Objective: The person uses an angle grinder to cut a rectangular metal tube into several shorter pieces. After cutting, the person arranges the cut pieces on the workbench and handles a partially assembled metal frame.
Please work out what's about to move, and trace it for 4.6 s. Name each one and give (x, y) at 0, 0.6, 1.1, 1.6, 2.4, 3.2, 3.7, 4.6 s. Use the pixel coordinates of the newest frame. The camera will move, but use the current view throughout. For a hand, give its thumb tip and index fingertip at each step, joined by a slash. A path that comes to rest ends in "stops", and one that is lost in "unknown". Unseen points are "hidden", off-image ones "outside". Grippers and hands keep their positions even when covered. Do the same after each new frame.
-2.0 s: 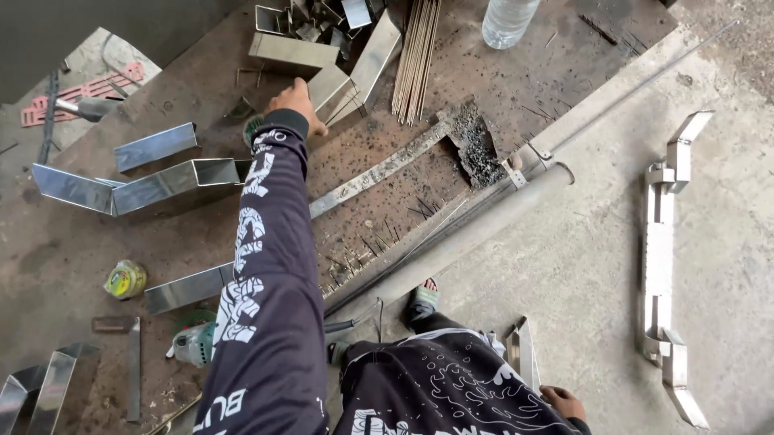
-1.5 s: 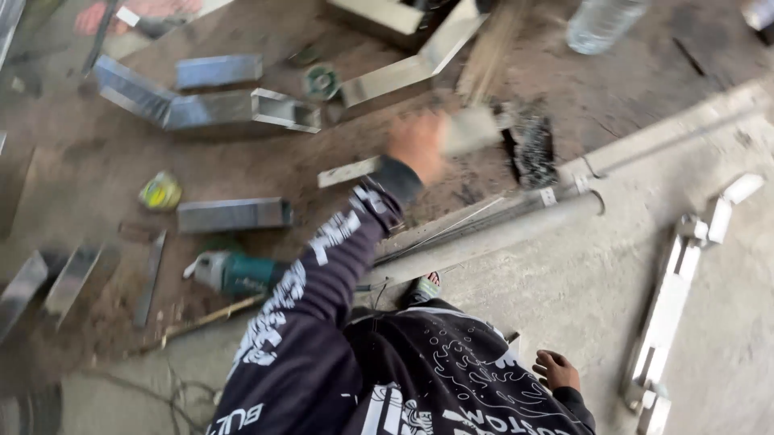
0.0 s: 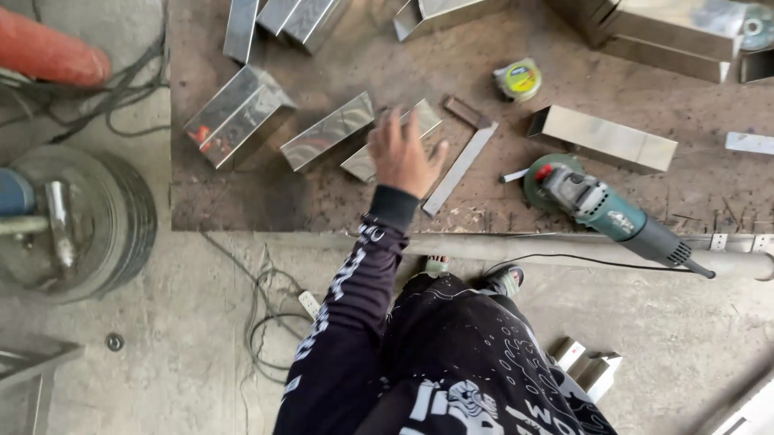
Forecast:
short steel tube with angled ends: (391, 141) (392, 160) (400, 199) (418, 168) (423, 166) (437, 169) stops
straight rectangular steel tube with marked lines: (605, 139) (605, 139) (605, 139) (605, 139) (605, 139) (621, 135) (617, 111) outside
left hand: (444, 141)/(417, 109) (409, 168)/(389, 143) (370, 192)/(373, 224) (408, 188)/(392, 151) (411, 186)/(391, 150) (613, 153)/(636, 124) (603, 114)/(632, 92) (663, 20)/outside
right hand: (584, 419)/(585, 413) (544, 317)/(544, 318) (589, 355)/(588, 357) (559, 363)/(567, 363) (564, 368)/(567, 366) (590, 411)/(585, 411) (614, 417)/(608, 415) outside

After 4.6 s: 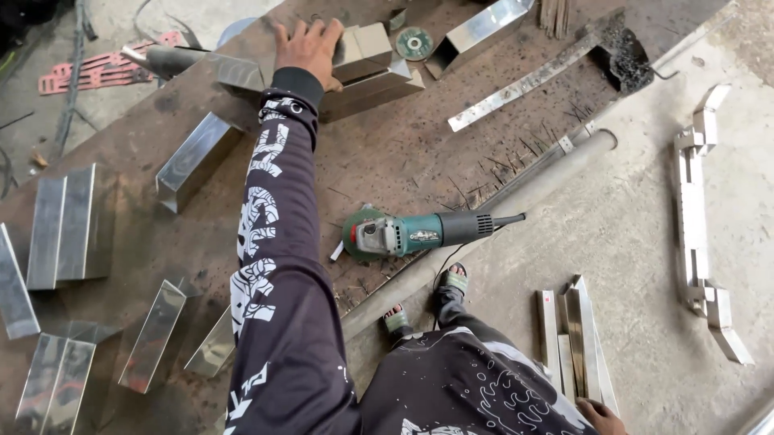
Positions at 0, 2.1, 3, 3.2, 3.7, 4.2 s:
straight rectangular steel tube with marked lines: (339, 53) (357, 58) (370, 65) (364, 55) (369, 52) (359, 51)
left hand: (339, 90)/(337, 26) (380, 52)/(377, 9) (355, 65)/(357, 39) (339, 61)/(335, 44) (368, 90)/(336, 45) (351, 96)/(330, 50)
right hand: (579, 399)/(577, 402) (585, 385)/(584, 383) (547, 419)/(543, 423) (552, 414)/(549, 417) (544, 409)/(540, 419) (546, 404)/(543, 412)

